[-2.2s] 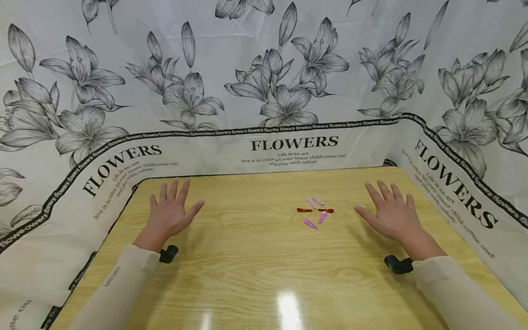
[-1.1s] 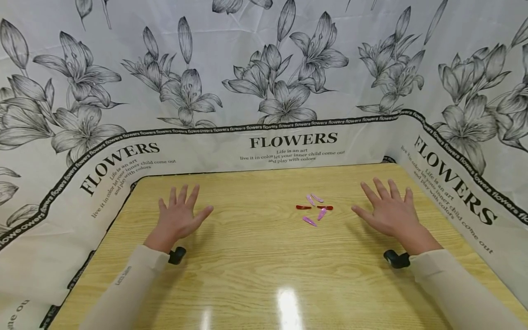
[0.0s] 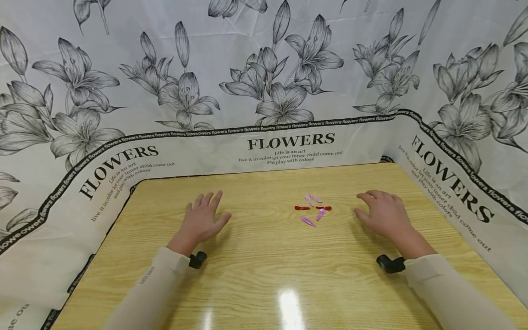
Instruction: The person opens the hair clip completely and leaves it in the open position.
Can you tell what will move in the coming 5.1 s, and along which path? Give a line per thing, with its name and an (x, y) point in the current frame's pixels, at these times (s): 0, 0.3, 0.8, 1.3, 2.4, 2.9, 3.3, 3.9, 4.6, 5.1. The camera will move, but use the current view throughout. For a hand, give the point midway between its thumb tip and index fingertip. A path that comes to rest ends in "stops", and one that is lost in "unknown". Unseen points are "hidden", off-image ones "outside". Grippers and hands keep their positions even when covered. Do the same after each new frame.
left hand: (234, 202) (240, 204) (246, 206) (254, 210) (271, 214) (279, 215) (285, 216) (293, 216) (300, 216) (306, 217)
right hand: (364, 202) (362, 206) (356, 210) (349, 212) (338, 215) (335, 216) (330, 220) (327, 222) (323, 222) (321, 222)

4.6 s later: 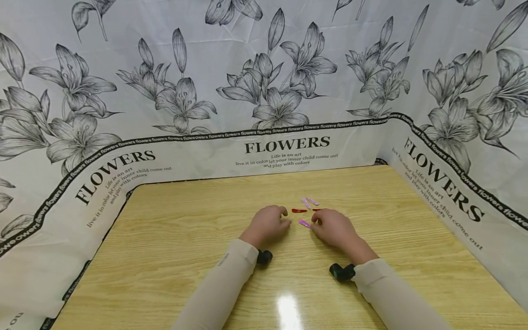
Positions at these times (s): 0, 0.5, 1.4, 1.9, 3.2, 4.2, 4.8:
pink snap hair clip: (305, 224) (305, 224) (304, 223) (304, 223) (305, 225) (300, 222) (294, 221)
left hand: (297, 218) (303, 219) (307, 219) (309, 218) (307, 222) (303, 220) (297, 220)
right hand: (320, 223) (317, 224) (315, 225) (317, 225) (318, 227) (311, 222) (305, 220)

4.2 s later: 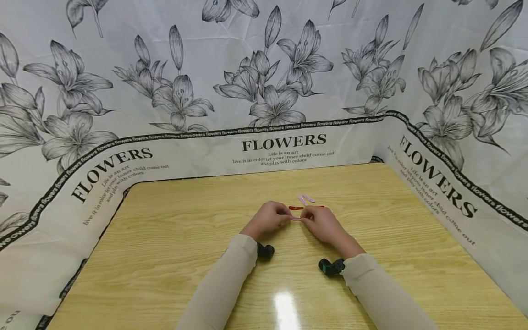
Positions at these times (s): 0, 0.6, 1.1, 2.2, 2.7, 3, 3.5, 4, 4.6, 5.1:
pink snap hair clip: (297, 219) (291, 218) (285, 219) (271, 221) (270, 222) (269, 223) (269, 221) stops
left hand: (300, 217) (294, 217) (288, 218) (276, 220) stops
right hand: (308, 220) (302, 217) (297, 218) (284, 218) (282, 221) (283, 221) (282, 220) stops

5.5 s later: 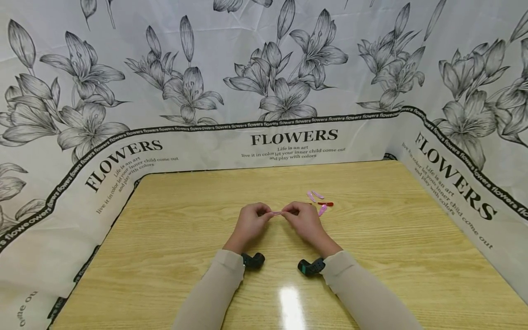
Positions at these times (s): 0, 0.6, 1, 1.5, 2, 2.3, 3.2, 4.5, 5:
pink snap hair clip: (278, 213) (277, 212) (276, 211) (276, 211) (276, 210) (272, 209) (264, 212) stops
left hand: (281, 213) (281, 212) (281, 212) (280, 212) (279, 210) (275, 209) (267, 212) stops
right hand: (290, 211) (290, 210) (289, 212) (288, 212) (289, 210) (285, 209) (277, 212) stops

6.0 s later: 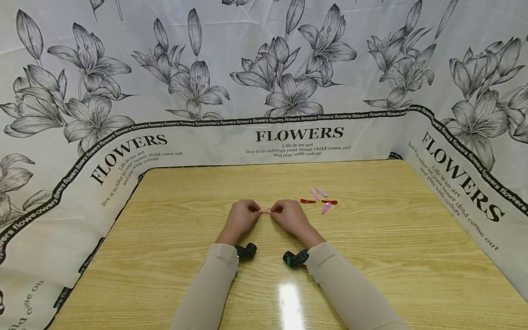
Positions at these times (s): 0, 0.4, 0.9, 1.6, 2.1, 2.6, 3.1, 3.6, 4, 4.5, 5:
left hand: (269, 211) (270, 210) (276, 207) (286, 203) (291, 202) (295, 200) (298, 198) (300, 198) (303, 199) (307, 199) (308, 200)
right hand: (279, 212) (279, 212) (282, 208) (294, 200) (303, 195) (312, 193) (318, 195) (320, 196) (321, 198) stops

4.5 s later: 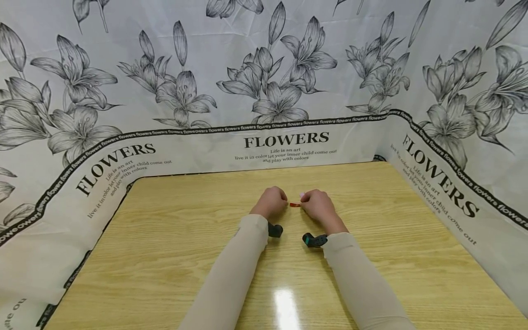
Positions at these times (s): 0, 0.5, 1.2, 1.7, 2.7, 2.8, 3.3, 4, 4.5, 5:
red snap hair clip: (295, 204) (296, 205) (297, 205) (297, 204) (292, 203) (290, 203) (286, 202) (278, 201) (274, 203) (270, 205)
left hand: (295, 203) (297, 203) (298, 204) (298, 205) (295, 203) (293, 202) (289, 200) (282, 201) (276, 203) (273, 206)
right hand: (309, 203) (310, 203) (310, 205) (310, 205) (306, 206) (304, 206) (299, 202) (292, 202) (287, 202) (284, 205)

